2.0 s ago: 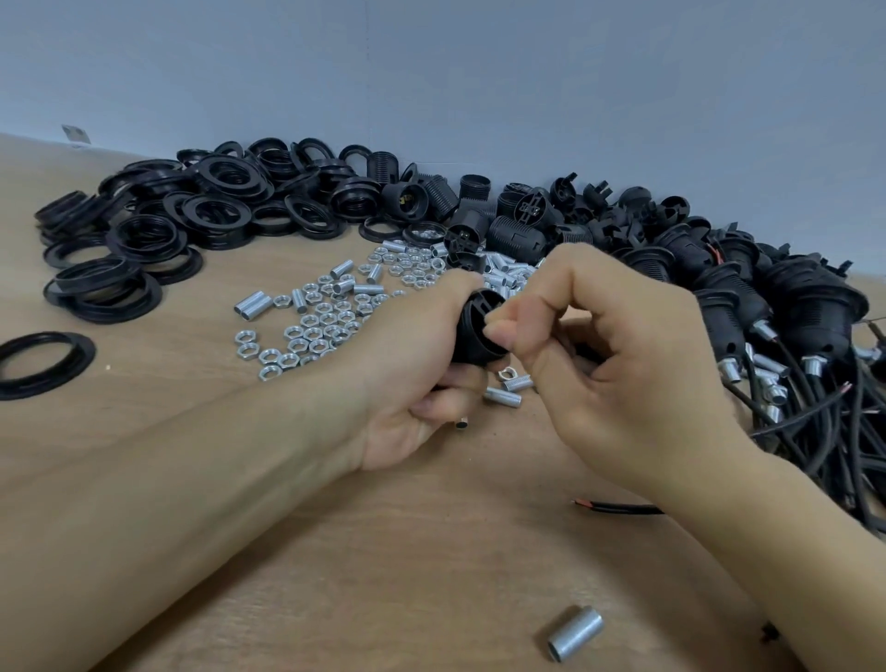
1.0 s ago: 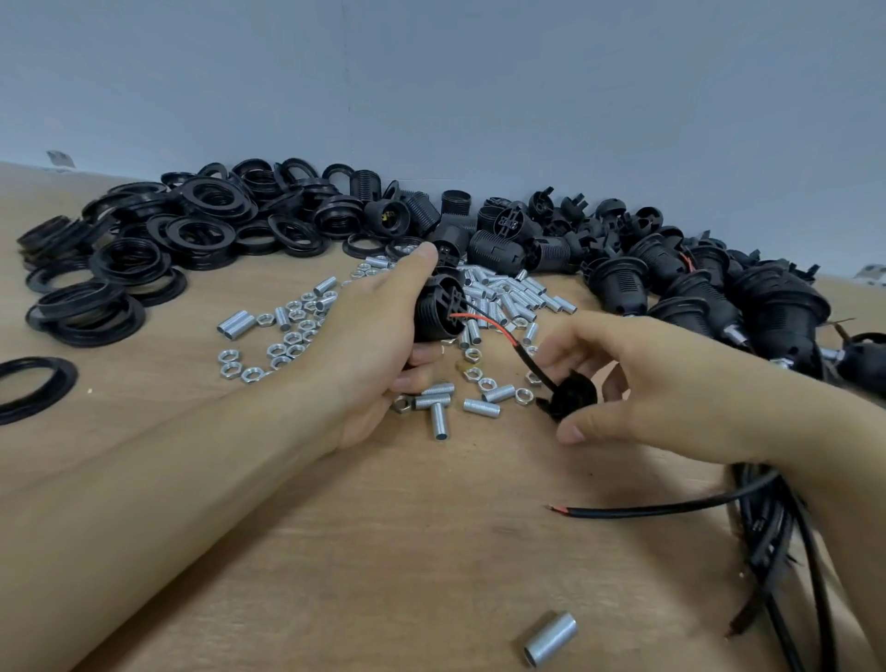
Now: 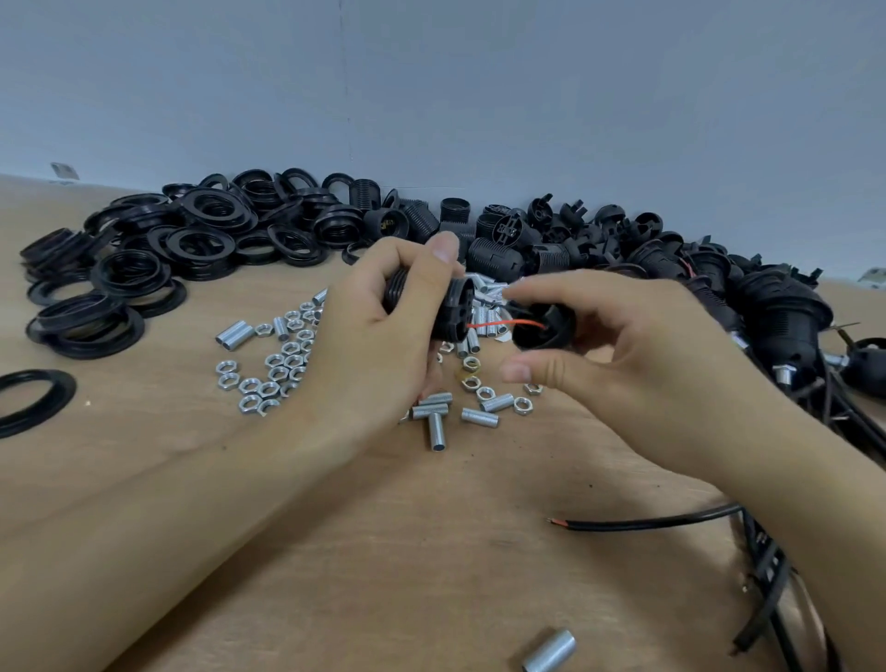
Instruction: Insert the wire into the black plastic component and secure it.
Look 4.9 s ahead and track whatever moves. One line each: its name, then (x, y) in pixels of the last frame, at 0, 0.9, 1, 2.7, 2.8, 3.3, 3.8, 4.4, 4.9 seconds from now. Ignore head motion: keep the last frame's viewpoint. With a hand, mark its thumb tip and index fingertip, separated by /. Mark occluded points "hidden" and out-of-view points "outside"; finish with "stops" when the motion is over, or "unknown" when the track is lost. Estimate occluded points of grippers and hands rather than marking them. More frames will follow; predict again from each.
black threaded socket body: (446, 308) (463, 308) (466, 308) (448, 339) (450, 331) (453, 341) (491, 307) (569, 244) (520, 280)
black socket cap with metal fitting: (544, 326) (521, 329) (524, 321) (488, 345) (499, 333) (497, 341) (541, 314) (612, 262) (563, 296)
black two-core cable: (498, 321) (588, 355) (592, 346) (557, 367) (561, 364) (583, 352) (604, 340) (656, 297) (609, 326)
left hand: (444, 237)/(452, 286) (487, 276)/(485, 275) (474, 277)/(480, 282) (449, 276)/(483, 324) (447, 269)/(438, 347) (410, 276)/(482, 305) (463, 262)/(463, 306) (360, 293)/(375, 292) (368, 306)/(380, 309)
right hand: (498, 372)/(488, 293) (493, 373)/(483, 292) (492, 364)/(495, 269) (467, 372)/(453, 322) (482, 360)/(464, 323) (476, 370)/(463, 344) (518, 340)/(517, 307) (579, 260)/(603, 246) (533, 305)/(552, 285)

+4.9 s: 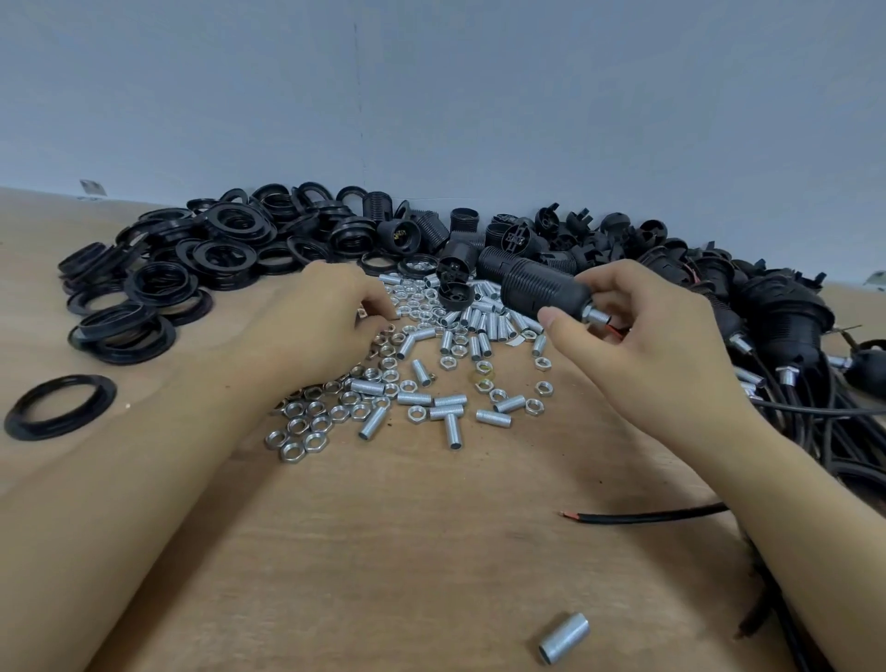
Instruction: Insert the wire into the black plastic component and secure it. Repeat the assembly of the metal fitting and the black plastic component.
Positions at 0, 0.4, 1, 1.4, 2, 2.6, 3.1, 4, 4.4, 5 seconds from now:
black threaded socket body: (530, 287) (516, 301) (515, 298) (509, 298) (497, 307) (501, 301) (509, 313) (520, 306) (510, 310) (717, 200)
black socket cap with metal fitting: (572, 302) (558, 313) (557, 311) (547, 311) (546, 314) (548, 309) (553, 311) (558, 306) (544, 312) (754, 215)
black two-core cable: (616, 330) (606, 340) (605, 340) (604, 339) (608, 339) (608, 341) (615, 334) (617, 329) (606, 334) (751, 380)
black plastic shade ring: (310, 249) (311, 250) (380, 254) (485, 285) (468, 306) (473, 298) (480, 315) (492, 308) (482, 310) (703, 182)
left hand: (384, 313)/(395, 316) (315, 301)/(331, 272) (372, 230)/(386, 232) (475, 282)/(478, 288) (456, 311)/(483, 274) (397, 223)/(455, 222) (379, 207)/(461, 226) (417, 240)/(457, 237) (491, 367)/(495, 270) (477, 333)/(476, 279)
right hand: (543, 310)/(561, 292) (529, 328)/(545, 307) (530, 328)/(543, 301) (522, 336)/(531, 284) (530, 329)/(524, 307) (531, 327)/(525, 303) (547, 329)/(526, 288) (545, 324)/(530, 285) (532, 333)/(524, 288) (707, 225)/(748, 187)

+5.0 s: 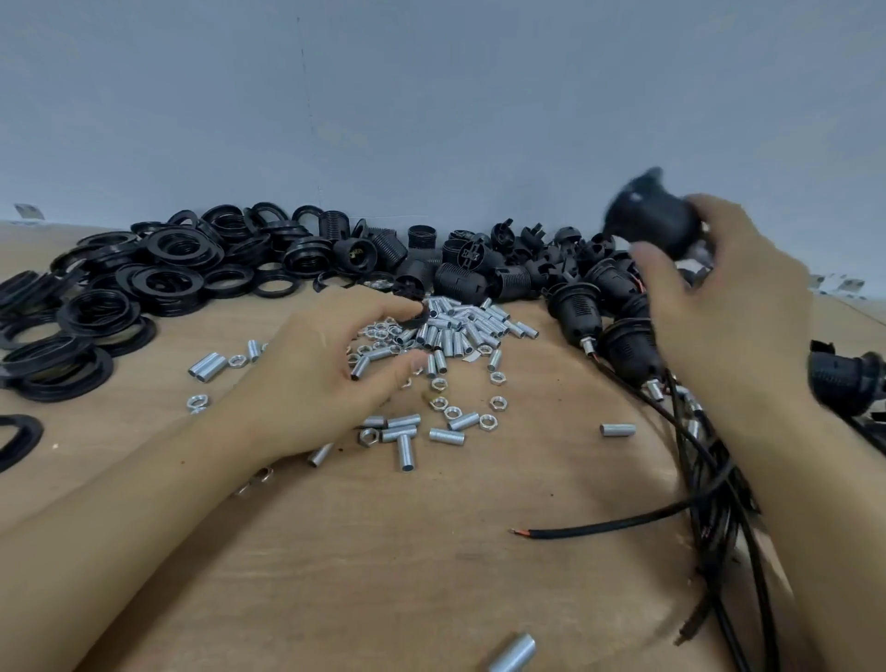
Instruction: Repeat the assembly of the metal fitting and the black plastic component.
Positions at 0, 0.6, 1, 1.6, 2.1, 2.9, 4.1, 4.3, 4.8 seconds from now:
black threaded socket body: (642, 219) (621, 282) (666, 300) stops
black socket cap with metal fitting: (678, 231) (680, 287) (682, 323) stops
black two-core cable: (679, 389) (810, 425) (773, 396) stops
black plastic shade ring: (631, 201) (647, 252) (657, 286) stops
threaded metal tube: hidden hidden hidden hidden hidden (478, 342) (445, 327) (444, 328) (456, 329)
left hand: (424, 353)/(424, 298) (370, 358)/(380, 350) (367, 361)/(388, 351) (427, 357)/(425, 329) (364, 358)/(373, 352) (359, 342)/(355, 350) (424, 325)/(438, 320) (424, 323)/(441, 326) (432, 333)/(447, 316)
right hand: (638, 241)/(673, 205) (607, 292)/(618, 269) (495, 371)/(474, 374) (444, 376)/(455, 369) (467, 378)/(443, 373) (480, 338)/(480, 336) (465, 327)/(458, 321) (464, 324)/(457, 323) (459, 337)/(449, 322)

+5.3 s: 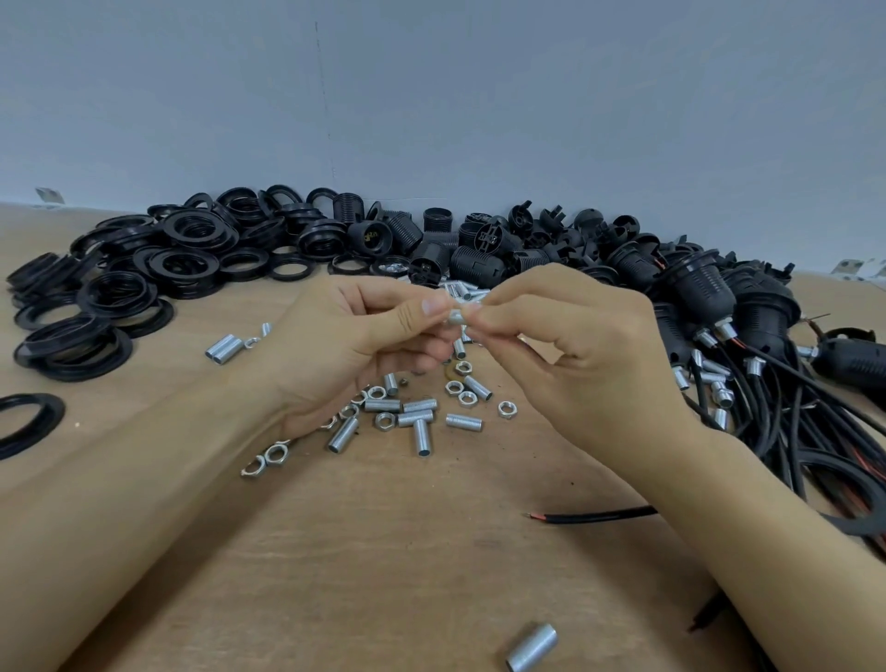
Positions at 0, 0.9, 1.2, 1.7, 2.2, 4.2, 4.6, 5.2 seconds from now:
threaded metal tube: (464, 316) (483, 303) (483, 304) (484, 306) (491, 322) (481, 305) (486, 302) (488, 301)
metal hex nut: (454, 316) (472, 303) (474, 304) (474, 306) (483, 321) (472, 304) (476, 302) (481, 301)
black pronged socket cap: (426, 296) (426, 296) (426, 296) (426, 296) (426, 296) (447, 298) (448, 298) (454, 294)
left hand: (445, 311)/(464, 314) (380, 240)/(444, 256) (407, 251)/(448, 242) (414, 256)/(448, 257) (399, 321)/(407, 315) (466, 331)/(435, 295) (474, 336)/(433, 289) (483, 325)/(444, 283)
right hand: (480, 316)/(480, 318) (487, 308)/(479, 297) (489, 308)/(480, 298) (487, 310)/(483, 301) (495, 321)/(491, 318) (483, 302)/(481, 301) (497, 284)/(500, 335) (502, 281)/(500, 333)

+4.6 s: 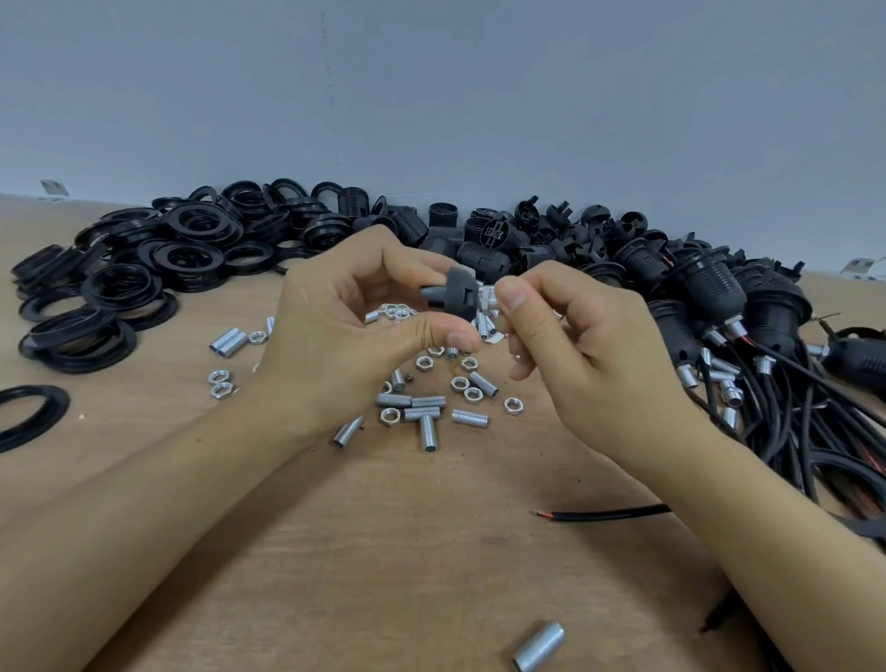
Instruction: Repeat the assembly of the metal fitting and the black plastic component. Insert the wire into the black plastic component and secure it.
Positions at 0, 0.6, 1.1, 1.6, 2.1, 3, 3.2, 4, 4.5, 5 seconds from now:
black pronged socket cap: (457, 292) (463, 289) (460, 300) (468, 299) (466, 302) (470, 306) (470, 309) stops
left hand: (482, 331)/(442, 283) (492, 320)/(453, 277) (462, 280)/(443, 279) (491, 342)/(456, 293) (492, 332)/(462, 293) (497, 336)/(467, 303) (494, 344)/(462, 310) (485, 337)/(438, 319) unknown
right hand: (507, 278)/(508, 330) (511, 275)/(508, 329) (510, 288)/(505, 288) (520, 263)/(535, 376) (527, 254)/(505, 360) (523, 256)/(512, 377) (500, 281)/(504, 352) (725, 301)/(751, 329) unknown

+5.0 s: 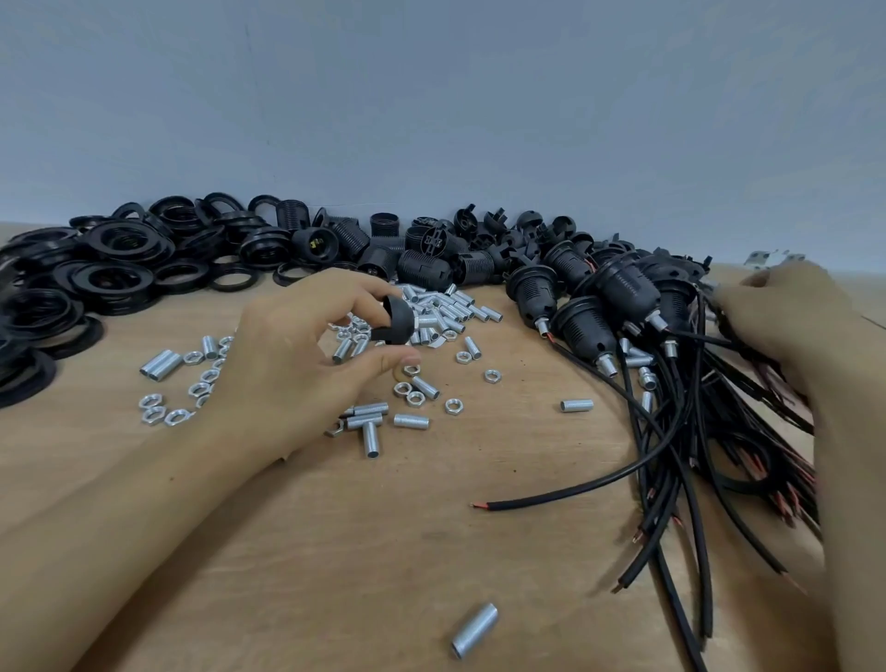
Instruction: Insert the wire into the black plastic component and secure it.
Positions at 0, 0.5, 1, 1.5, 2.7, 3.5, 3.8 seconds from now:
threaded metal tube: hidden hidden (392, 274) hidden hidden (304, 256) hidden
black pronged socket cap: (396, 320) (390, 314) (384, 306) (394, 307) (332, 278) (339, 257) (342, 264)
black two-core cable: hidden (776, 146) (552, 252) (532, 240) (544, 293) (547, 347) (553, 318)
left hand: (419, 345)/(386, 326) (423, 343)/(377, 269) (423, 315)/(388, 284) (373, 272)/(416, 291) (313, 261)/(344, 261) (329, 256)/(319, 233) (316, 247)/(349, 247)
right hand: (714, 294)/(720, 317) (776, 157)/(750, 154) (545, 239)/(553, 250) (518, 236)/(521, 232) (518, 279)/(569, 323) (511, 337)/(584, 358) (533, 302)/(611, 337)

